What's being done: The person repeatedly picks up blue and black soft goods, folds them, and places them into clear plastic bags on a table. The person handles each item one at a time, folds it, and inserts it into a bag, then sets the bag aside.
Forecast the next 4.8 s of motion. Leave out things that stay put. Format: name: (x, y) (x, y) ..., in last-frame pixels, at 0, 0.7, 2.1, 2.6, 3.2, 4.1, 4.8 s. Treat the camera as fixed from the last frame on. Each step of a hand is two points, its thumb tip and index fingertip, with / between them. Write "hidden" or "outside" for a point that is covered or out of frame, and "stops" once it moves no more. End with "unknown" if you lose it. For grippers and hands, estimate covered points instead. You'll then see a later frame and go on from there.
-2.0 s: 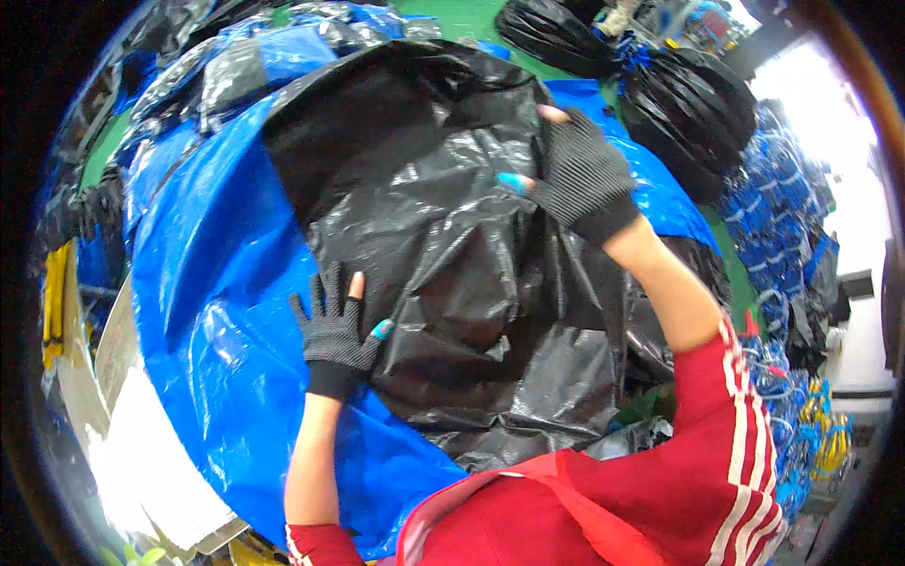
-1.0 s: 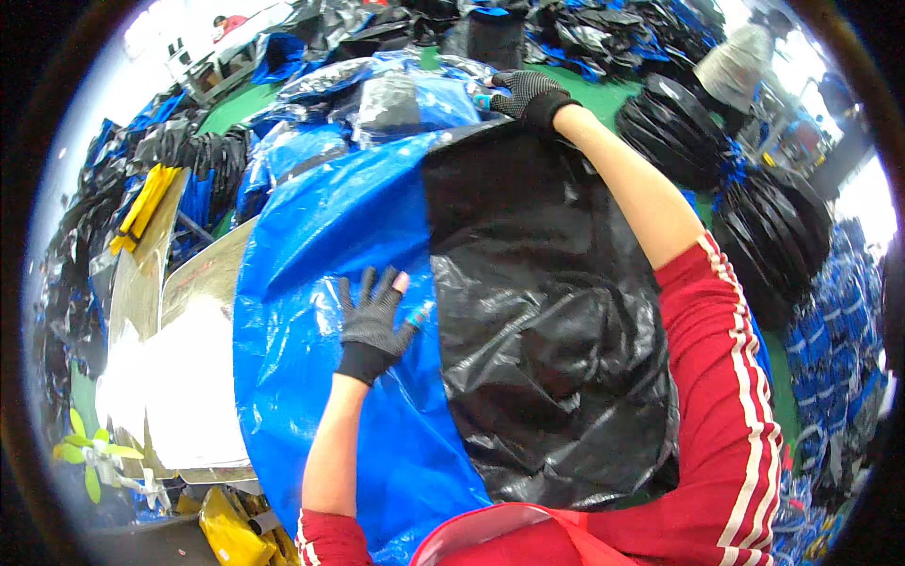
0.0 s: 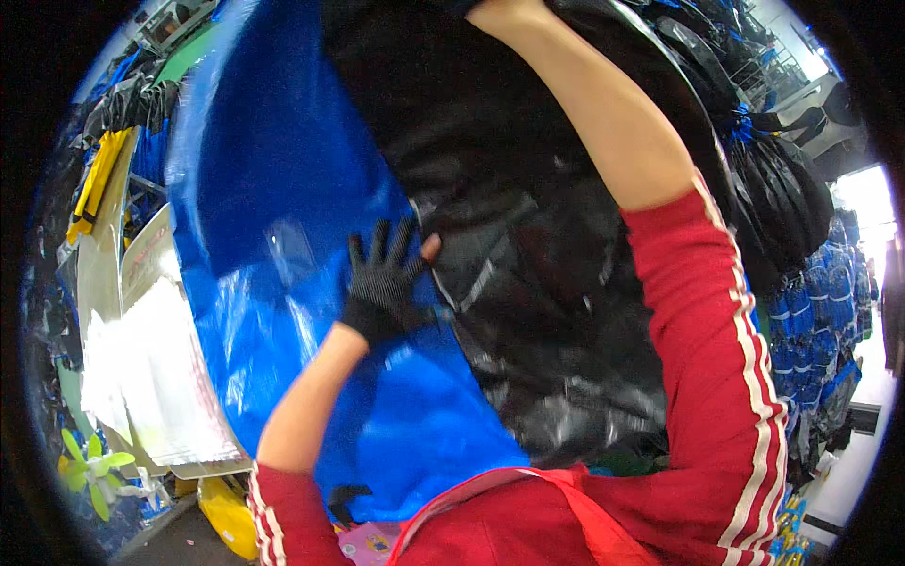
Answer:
blue and black tarp bag: (424, 255) (424, 289) (494, 302) (493, 298) (508, 331) (471, 333) (418, 316)
left hand: (443, 312)/(432, 236) (402, 326)/(364, 281) (447, 302)/(424, 264) (552, 266)/(553, 227) (583, 315)/(598, 278) (307, 425)/(319, 407) (199, 412)/(206, 409)
right hand: (444, 77)/(431, 22) (536, 342)/(494, 330) (578, 234)/(577, 203) (657, 228)/(684, 220) (649, 355)/(640, 343) (576, 214)/(590, 203) (584, 205)/(602, 200)

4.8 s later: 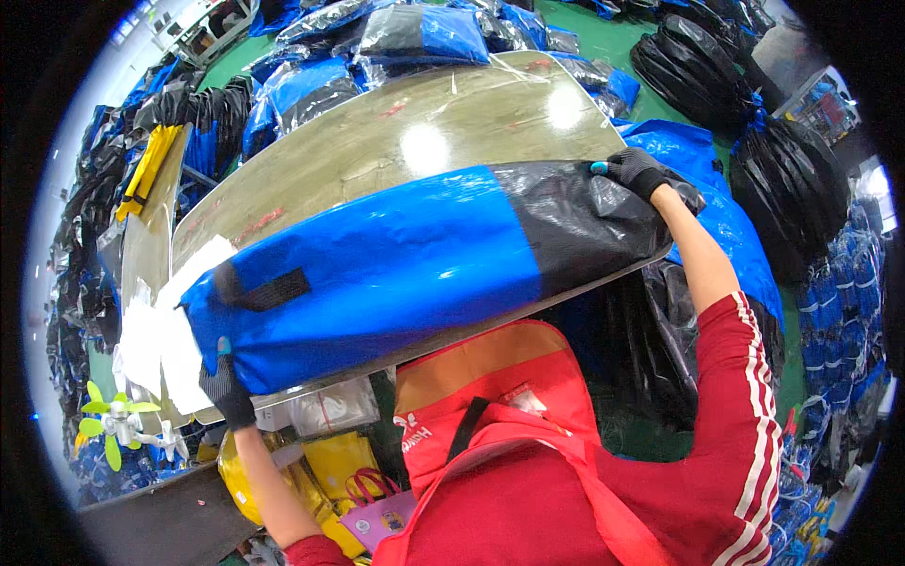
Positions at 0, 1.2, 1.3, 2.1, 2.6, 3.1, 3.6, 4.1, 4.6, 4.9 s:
blue and black tarp bag: (438, 262) (486, 257) (482, 257) (485, 269) (448, 290) (424, 294) (423, 289) (410, 296) (517, 256) (503, 257)
left hand: (234, 343)/(240, 348) (347, 269)/(329, 234) (338, 252)/(319, 226) (595, 269)/(566, 198) (557, 399)/(570, 367) (474, 291)/(464, 247) (271, 325)/(245, 321) (248, 343)/(260, 334) (571, 177)/(547, 178) (548, 248)/(559, 204)
right hand: (588, 176)/(607, 174) (525, 268)/(512, 214) (521, 268)/(508, 216) (676, 215)/(689, 204) (516, 299)/(490, 244) (487, 278)/(499, 231) (385, 296)/(382, 249) (386, 305)/(384, 254) (438, 353)/(435, 324) (457, 349)/(451, 329)

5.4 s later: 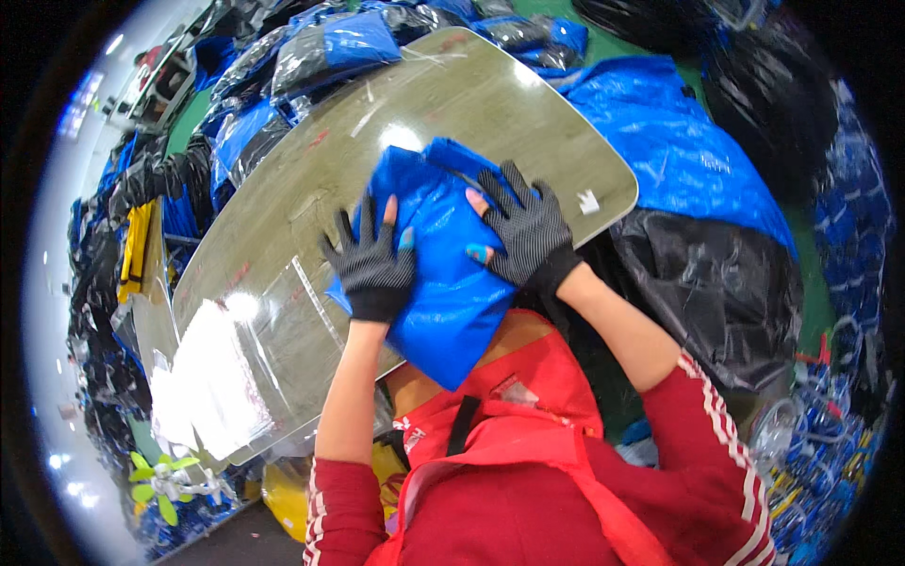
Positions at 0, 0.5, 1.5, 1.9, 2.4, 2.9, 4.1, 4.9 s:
blue and black tarp bag: (438, 259) (477, 311) (484, 317) (492, 318) (480, 295) (483, 303) (419, 388) (425, 386)
clear plastic bag: (287, 325) (287, 325) (287, 325) (287, 325) (309, 313) (310, 313) (342, 257) (364, 254)
left hand: (420, 232)/(399, 196) (421, 259)/(429, 239) (490, 277)/(479, 235) (376, 257)/(355, 237) (370, 330)/(343, 308) (356, 333)/(353, 330) (359, 371)/(331, 348) (340, 368)/(344, 349)
right hand: (468, 250)/(466, 189) (551, 283)/(527, 247) (551, 315)/(535, 290) (567, 312)/(549, 283) (556, 269)/(534, 237) (555, 272)/(539, 242) (450, 251)/(447, 255) (469, 301)/(469, 287)

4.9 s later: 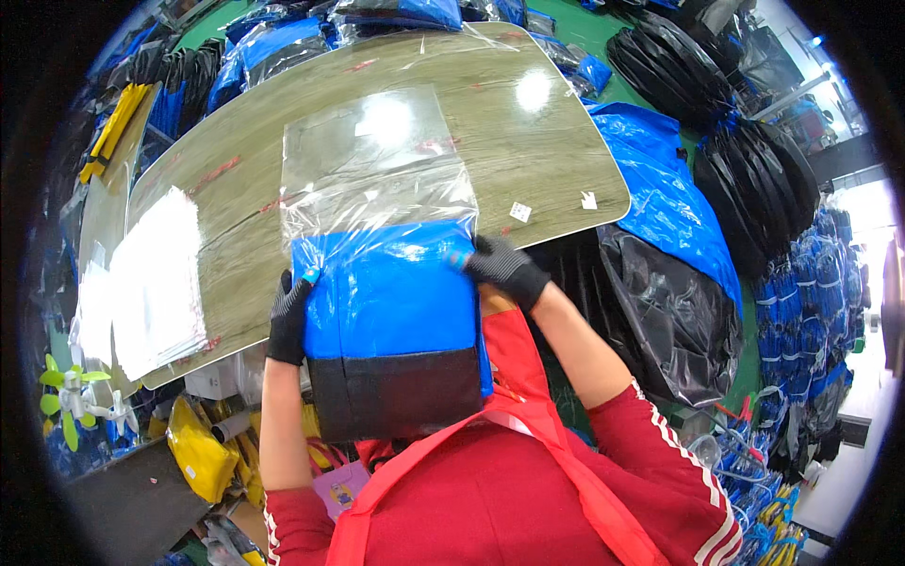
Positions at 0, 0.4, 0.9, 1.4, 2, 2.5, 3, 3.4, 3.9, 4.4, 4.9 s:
blue and black tarp bag: (396, 328) (420, 329) (419, 332) (424, 329) (426, 332) (428, 333) (440, 332) (438, 328) (433, 333) (439, 332) (426, 334)
clear plastic bag: (376, 177) (413, 196) (400, 227) (418, 198) (404, 224) (414, 227) (419, 246) (433, 244) (424, 238) (423, 270) (417, 288)
left hand: (308, 288)/(313, 273) (357, 335)/(347, 315) (377, 378)/(356, 337) (332, 281)/(340, 269) (356, 337)/(353, 316) (349, 337)/(357, 313) (362, 340)/(371, 309) (410, 421)/(405, 381) (378, 334)/(365, 303) (385, 373)/(380, 342) (328, 303)/(338, 288)
right hand: (469, 249)/(465, 241) (490, 286)/(508, 310) (498, 352)/(493, 304) (492, 270)/(486, 275) (480, 287)/(471, 270) (494, 355)/(487, 350) (493, 329)/(483, 294) (510, 383)/(511, 345) (499, 353)/(488, 324) (503, 318)/(492, 272) (497, 336)/(484, 317)

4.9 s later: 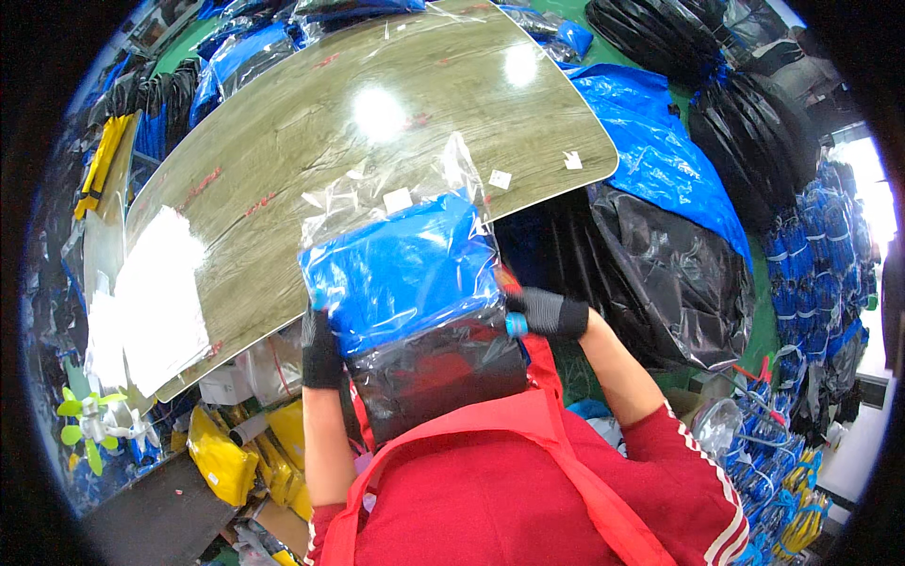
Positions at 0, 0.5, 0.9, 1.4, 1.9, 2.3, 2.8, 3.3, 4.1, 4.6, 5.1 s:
blue and black tarp bag: (417, 314) (432, 317) (376, 224) (366, 203) (346, 194) (351, 81) (372, 95) (357, 104) (331, 256) (411, 275) (406, 270)
clear plastic bag: (403, 269) (422, 279) (355, 201) (340, 201) (329, 194) (332, 67) (342, 94) (349, 114) (308, 169) (402, 253) (397, 249)
left hand: (317, 294)/(329, 279) (377, 364)/(377, 342) (341, 331)/(352, 312) (390, 319)/(374, 269) (447, 272)/(448, 211) (395, 229)/(395, 204) (383, 284)/(348, 250) (280, 183)/(237, 151) (69, 253)/(105, 223) (270, 180)/(294, 171) (283, 178)/(301, 169)
right hand: (489, 309)/(476, 291) (504, 335)/(492, 291) (539, 252)/(476, 203) (456, 280)/(458, 200) (465, 234)/(470, 186) (524, 124)/(492, 99) (476, 135)/(481, 74) (486, 66)/(483, 45) outside (393, 102)/(384, 92) (332, 111)/(333, 95)

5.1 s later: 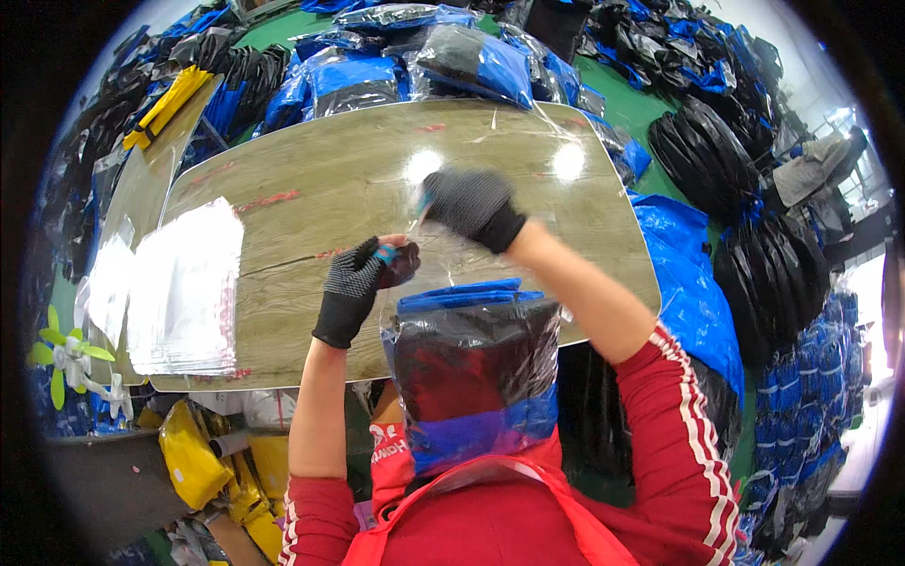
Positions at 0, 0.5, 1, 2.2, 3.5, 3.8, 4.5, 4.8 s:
clear plastic bag: (471, 354) (472, 358) (489, 377) hidden hidden hidden hidden hidden
blue and black tarp bag: (686, 325) (686, 325) (686, 325) (739, 329) (517, 230) (458, 239) (452, 294) (445, 283)
left hand: (383, 248)/(398, 243) (339, 261)/(364, 260) (364, 320)/(382, 292) (392, 215)/(413, 229) (420, 97)/(426, 78) (154, 185)/(149, 151) (319, 298)/(314, 259) (443, 261)/(449, 228)
right hand: (445, 197)/(449, 181) (558, 227)/(535, 228) (555, 341)/(537, 304) (706, 323)/(700, 303) (676, 264)/(680, 259) (620, 224)/(658, 218) (650, 270)/(648, 267) (599, 271)/(633, 264)

